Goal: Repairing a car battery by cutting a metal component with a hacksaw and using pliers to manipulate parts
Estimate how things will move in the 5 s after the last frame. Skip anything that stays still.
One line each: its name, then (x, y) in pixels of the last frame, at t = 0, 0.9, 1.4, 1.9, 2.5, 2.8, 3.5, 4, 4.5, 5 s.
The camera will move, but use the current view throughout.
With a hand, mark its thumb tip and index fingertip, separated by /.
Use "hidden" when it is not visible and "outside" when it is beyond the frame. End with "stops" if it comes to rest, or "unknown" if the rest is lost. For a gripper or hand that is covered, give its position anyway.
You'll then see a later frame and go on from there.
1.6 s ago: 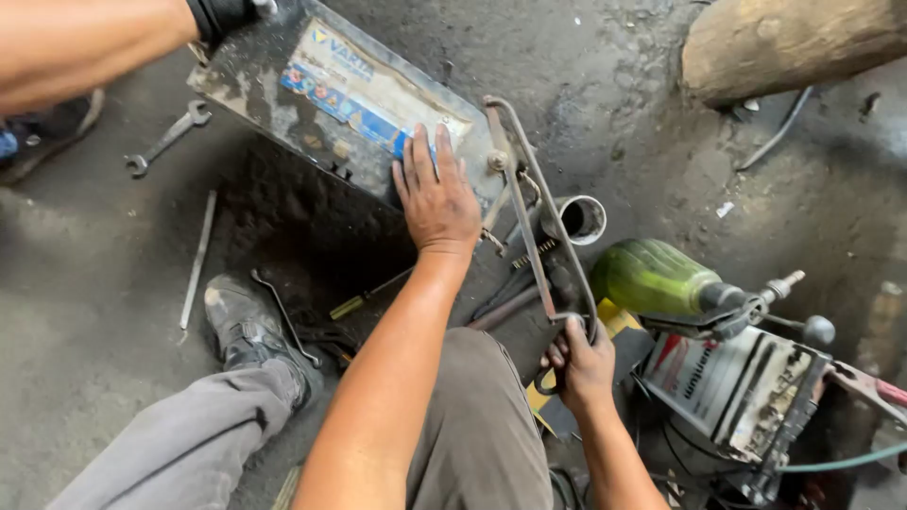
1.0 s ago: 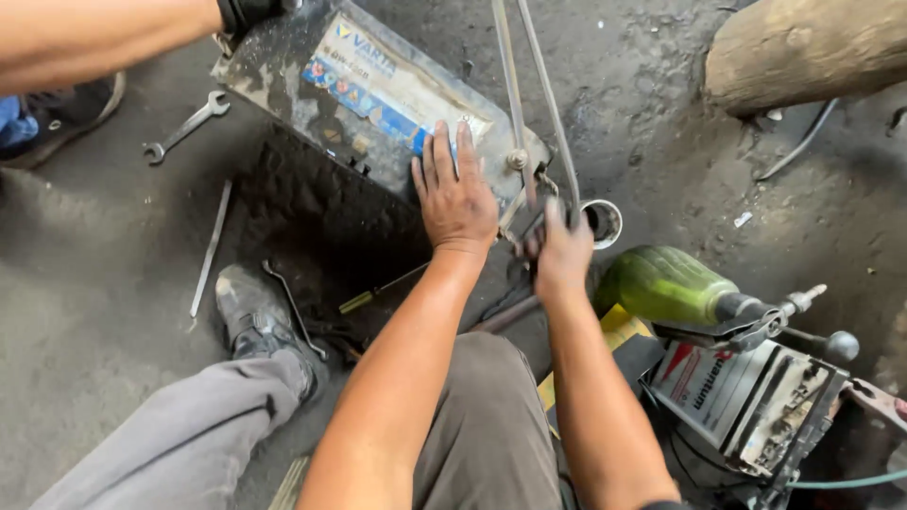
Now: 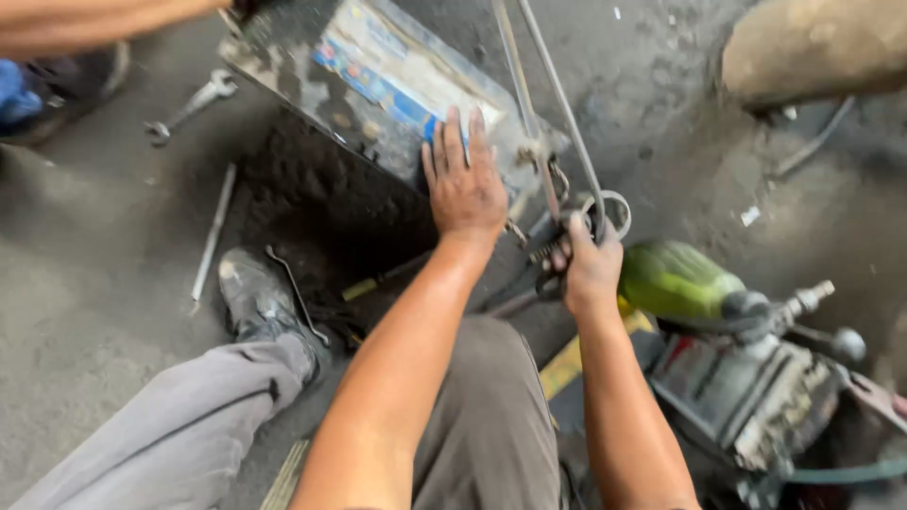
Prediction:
metal-frame hacksaw: (548, 116) (542, 95) (537, 100) (546, 123) (543, 120) (545, 132) (554, 185) (561, 227) (554, 191) (543, 119)
left hand: (494, 148)/(476, 112) (486, 143)/(479, 114) (493, 162)/(489, 130) (514, 152)/(493, 118) (505, 152)/(496, 117) (510, 157)/(498, 123) (518, 150)/(499, 117) stops
right hand: (575, 216)/(575, 217) (568, 189)/(568, 202) (557, 190)/(557, 193) (562, 211)/(565, 210) (568, 214)/(569, 217) (561, 229)/(562, 235) (582, 265)/(577, 271) (584, 313)/(580, 323) (576, 287)/(576, 287) (561, 217)/(564, 216)

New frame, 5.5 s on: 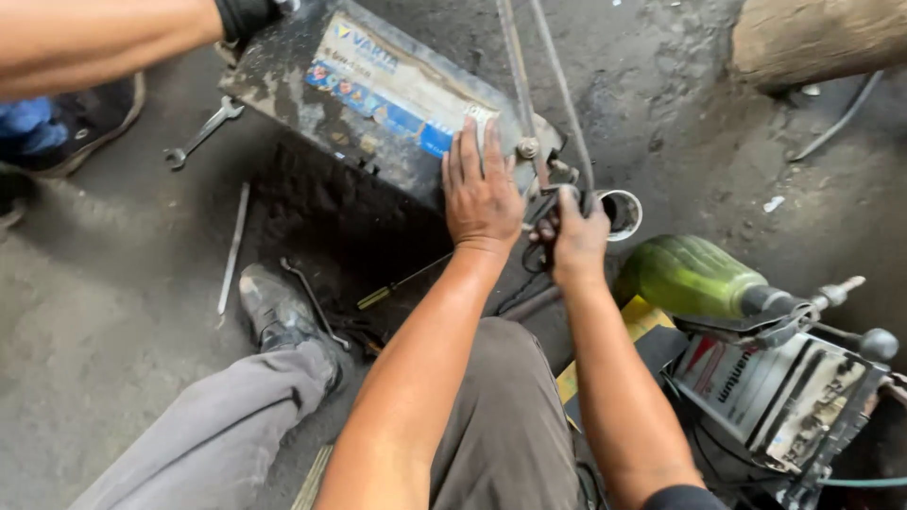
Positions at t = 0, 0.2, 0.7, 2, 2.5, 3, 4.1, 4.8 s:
metal-frame hacksaw: (543, 96) (569, 210) (566, 186) (543, 89) (544, 89) (545, 96) (542, 92) (555, 139)
right hand: (562, 185)/(562, 193) (597, 305)/(597, 317) (595, 282)/(592, 292) (569, 188)/(561, 200) (596, 199)/(557, 206) (608, 192)/(562, 207) (602, 177)/(555, 201) (613, 229)/(570, 257)

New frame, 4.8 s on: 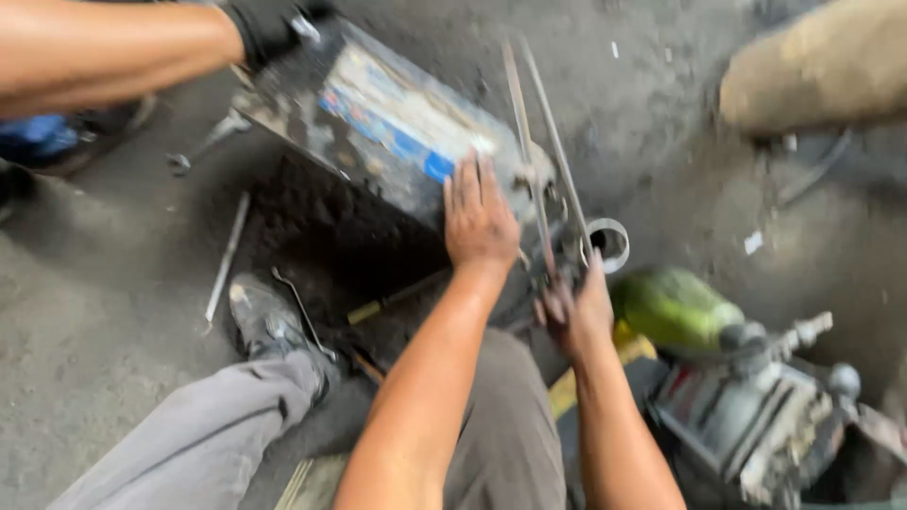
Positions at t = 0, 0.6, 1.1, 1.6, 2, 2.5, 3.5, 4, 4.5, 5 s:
metal-frame hacksaw: (550, 173) (543, 140) (555, 218) (560, 239) (563, 232) (541, 146) (555, 193) (567, 253) (555, 199) (542, 149)
right hand: (601, 261)/(559, 286) (599, 224)/(558, 256) (606, 304)/(575, 339) (611, 316)/(581, 360) (594, 308)/(561, 335) (598, 237)/(559, 274) (615, 272)/(583, 309) (631, 327)/(597, 358) (609, 264)/(572, 301) (585, 216)/(547, 246)

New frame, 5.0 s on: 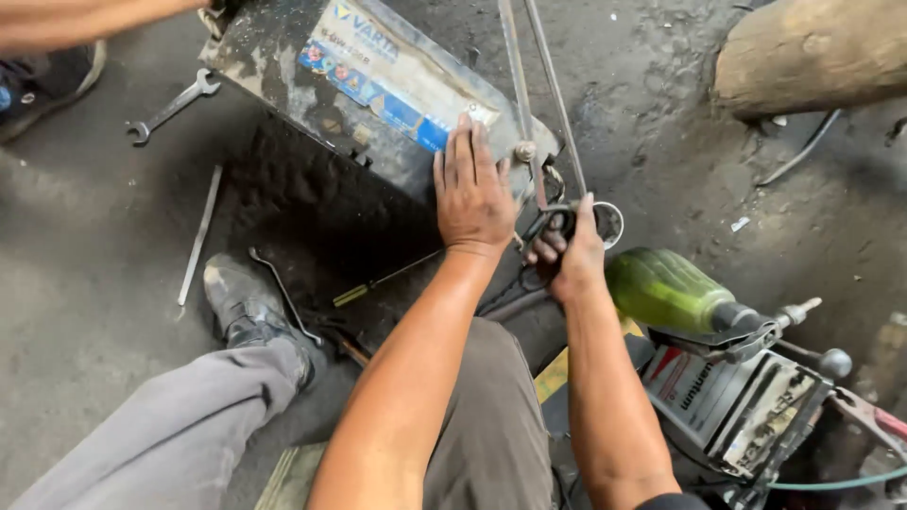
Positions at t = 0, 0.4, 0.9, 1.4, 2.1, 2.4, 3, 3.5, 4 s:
metal-frame hacksaw: (546, 120) (548, 137) (542, 100) (549, 128) (540, 108) (565, 218) (541, 108) (551, 136) (557, 176)
left hand: (508, 160)/(477, 124) (507, 158)/(477, 125) (509, 158)/(478, 122) (508, 158)/(476, 124) (510, 158)/(475, 125) (509, 156)/(476, 122) (511, 155)/(477, 121) (502, 157)/(473, 123) (481, 141)/(460, 108)
right hand: (589, 193)/(548, 225) (571, 223)/(558, 248) (567, 184)/(554, 210) (578, 224)/(569, 251) (562, 197)/(554, 218) (597, 299)/(586, 326) (561, 187)/(549, 212) (570, 216)/(571, 255) (583, 261)/(573, 291)

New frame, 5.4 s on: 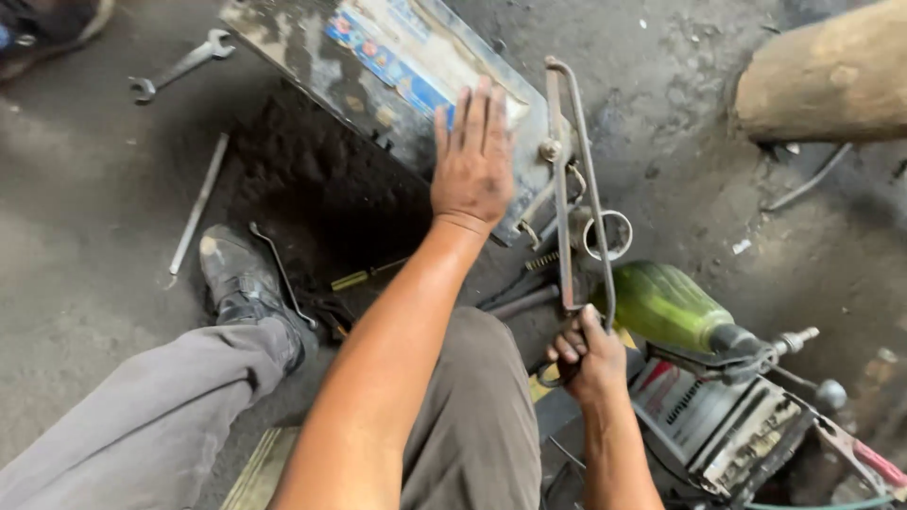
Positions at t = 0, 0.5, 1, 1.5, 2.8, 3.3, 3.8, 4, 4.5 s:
metal-frame hacksaw: (578, 210) (579, 153) (577, 126) (573, 115) (538, 241) (533, 249) (532, 244) (527, 266) (558, 234)
left hand: (513, 133)/(500, 94) (519, 139)/(505, 99) (513, 129)/(500, 89) (520, 130)/(511, 91) (435, 387)/(448, 317) (462, 368)/(464, 317) (457, 366)/(457, 344) (448, 390)/(450, 368) (482, 373)/(502, 317)
right hand: (589, 306)/(580, 329) (581, 241)/(574, 252) (575, 213)/(570, 238) (583, 208)/(576, 226) (478, 306)/(467, 314) (522, 310)/(502, 304) (505, 306)/(500, 317) (490, 329)/(493, 342) (546, 311)/(527, 306)

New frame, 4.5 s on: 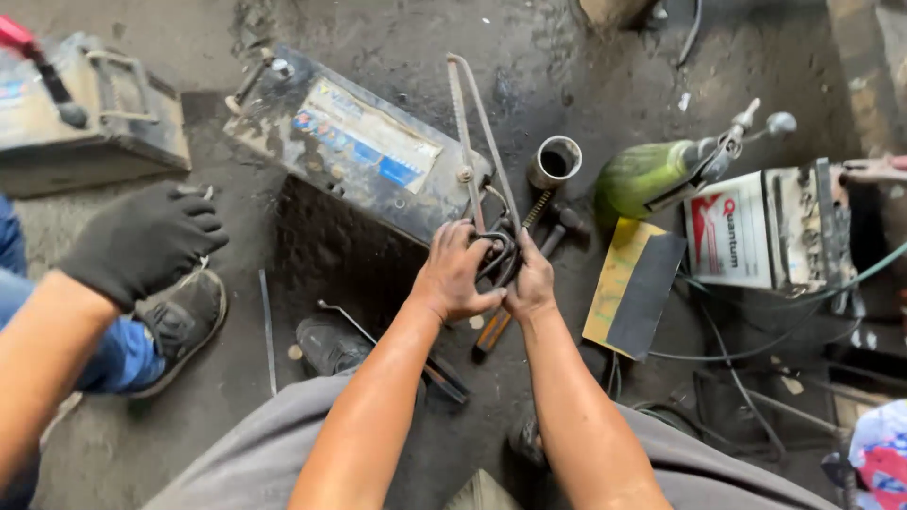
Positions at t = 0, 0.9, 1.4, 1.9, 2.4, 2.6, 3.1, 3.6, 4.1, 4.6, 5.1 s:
metal-frame hacksaw: (482, 163) (466, 144) (465, 130) (470, 152) (487, 199) (474, 142) (468, 152) (458, 134) (459, 127) (462, 145) (468, 148)
left hand: (505, 297)/(488, 245) (428, 180)/(420, 166) (426, 177)/(418, 162) (426, 178)/(417, 161) (424, 176)/(413, 158) (430, 178)/(419, 159) (427, 176)/(415, 157) stops
right hand: (520, 223)/(504, 229) (516, 200)/(499, 222) (521, 180)/(500, 218) (521, 209)/(487, 225) (548, 262)/(514, 271) (518, 191)/(499, 224) (521, 208)/(485, 218) (512, 189)/(495, 218) (504, 189)/(491, 216) (505, 208)/(493, 228) (512, 214)/(511, 240)

